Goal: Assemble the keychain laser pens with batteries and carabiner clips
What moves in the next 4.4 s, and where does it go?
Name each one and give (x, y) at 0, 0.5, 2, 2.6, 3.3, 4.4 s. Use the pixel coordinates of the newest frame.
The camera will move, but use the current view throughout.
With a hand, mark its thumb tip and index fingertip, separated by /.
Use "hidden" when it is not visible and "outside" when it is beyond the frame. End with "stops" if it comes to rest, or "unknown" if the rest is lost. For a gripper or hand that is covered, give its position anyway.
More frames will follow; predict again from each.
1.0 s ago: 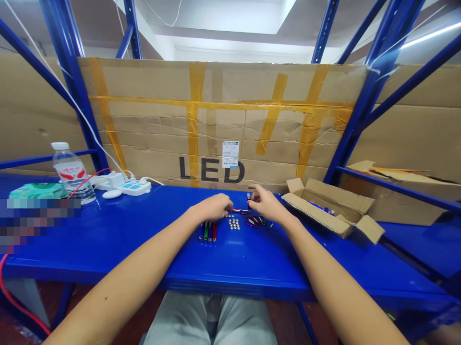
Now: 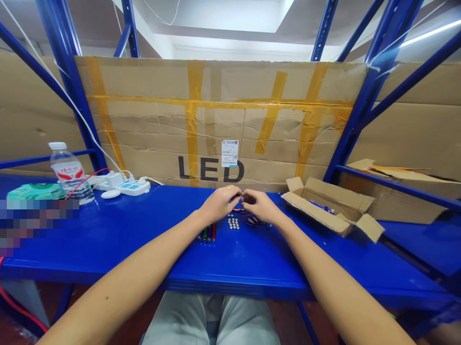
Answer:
left hand: (239, 198)/(242, 197) (232, 198)/(237, 198) (235, 199)/(238, 200) (239, 202)/(242, 202) (230, 213)/(232, 216) (224, 203)/(224, 203)

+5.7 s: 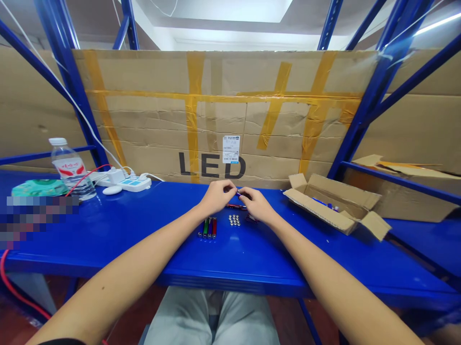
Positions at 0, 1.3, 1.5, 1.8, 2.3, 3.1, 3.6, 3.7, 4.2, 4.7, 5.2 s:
blue laser pen body: (243, 195) (247, 196) (246, 195) (245, 194) (246, 196) (251, 200) (253, 201) (251, 200) (243, 194) (244, 193) (248, 199)
left hand: (236, 190)/(237, 193) (240, 195)/(239, 199) (240, 193)/(239, 198) (240, 194)/(238, 199) (239, 194)/(240, 198) (246, 199)/(246, 205) (244, 199)/(246, 203) (244, 199)/(246, 201) (239, 194)/(238, 198) (239, 194)/(238, 198) (244, 198)/(246, 202)
right hand: (240, 196)/(234, 196) (242, 199)/(243, 196) (242, 196)/(243, 197) (241, 196)/(243, 198) (243, 200)/(244, 195) (249, 200)/(252, 199) (248, 198)/(250, 198) (248, 195)/(250, 196) (243, 195)/(243, 192) (245, 196)/(246, 197) (245, 198)/(252, 203)

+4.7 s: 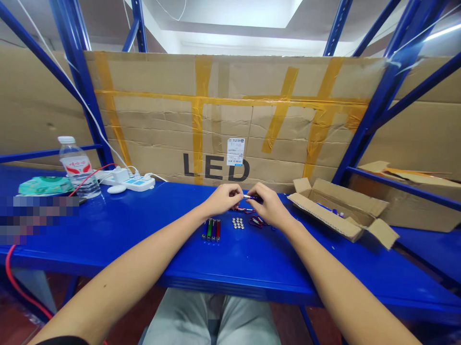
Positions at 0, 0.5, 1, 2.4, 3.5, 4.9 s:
blue laser pen body: (249, 196) (253, 202) (256, 204) (251, 199) (253, 201) (256, 200)
left hand: (244, 197)/(242, 201) (249, 201)/(250, 205) (251, 206)/(251, 209) (246, 198)/(246, 202) (249, 201)/(249, 205) (250, 204)/(252, 209)
right hand: (250, 199)/(251, 200) (251, 201)/(257, 207) (252, 204)/(257, 211) (247, 202)/(251, 200) (249, 203)/(254, 205) (253, 206)/(252, 195)

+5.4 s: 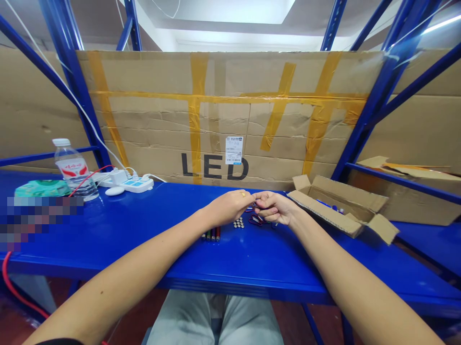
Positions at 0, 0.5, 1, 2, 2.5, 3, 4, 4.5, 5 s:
blue laser pen body: (256, 200) (253, 199) (250, 196) (251, 196) (254, 203) (257, 203) (247, 194) stops
left hand: (250, 204)/(259, 203) (247, 204)/(250, 206) (244, 195)/(242, 200) (249, 196)/(245, 201) (246, 204)/(248, 210) (243, 199)/(250, 203) (244, 193)/(247, 193) (247, 191)/(241, 195) (245, 187)/(242, 198)
right hand: (257, 205)/(251, 202) (250, 202)/(251, 201) (251, 197)/(249, 198) (250, 199)/(250, 202) (252, 201)/(253, 210) (253, 202)/(255, 207) (245, 198)/(247, 197) (247, 196)/(245, 196) (248, 195)/(245, 195)

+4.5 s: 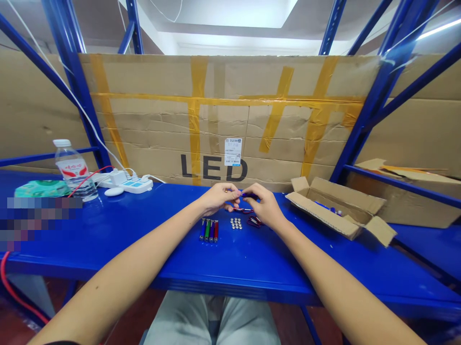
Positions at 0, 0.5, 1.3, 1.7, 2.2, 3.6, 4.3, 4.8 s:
blue laser pen body: (246, 195) (246, 195) (245, 196) (246, 199) (249, 199) (248, 201) (254, 207) (256, 209)
left hand: (244, 193)/(239, 196) (243, 189)/(240, 199) (242, 194)/(237, 203) (241, 200)/(238, 208) (242, 199)/(241, 207) (237, 201)/(241, 207) (242, 204)/(243, 209) (248, 208)/(246, 209)
right hand: (245, 197)/(243, 197) (247, 196)/(243, 197) (247, 199)/(240, 201) (250, 202)/(245, 200) (249, 200)/(252, 202) (243, 206)/(250, 203) (251, 206)/(255, 211) (254, 209)/(257, 211)

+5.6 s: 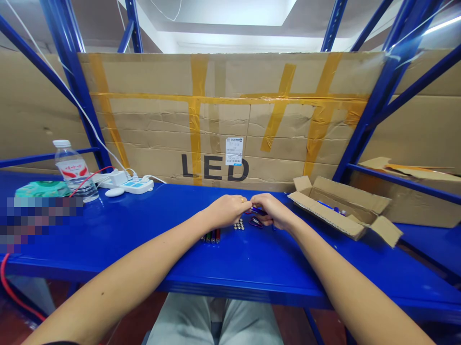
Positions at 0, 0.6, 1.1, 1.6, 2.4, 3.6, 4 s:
blue laser pen body: (256, 208) (248, 193) (249, 195) (253, 200) stops
blue laser pen end cap: hidden (242, 192) (244, 196) (247, 201) hidden hidden hidden
left hand: (242, 208)/(247, 210) (243, 195)/(241, 202) (244, 196)/(243, 205) (246, 203)/(244, 212) (238, 201)/(244, 206) stops
right hand: (252, 206)/(254, 207) (251, 195)/(249, 193) (254, 197)/(250, 198) (257, 203)/(252, 201) (251, 201)/(260, 203) (251, 198)/(260, 201) (251, 197)/(253, 201)

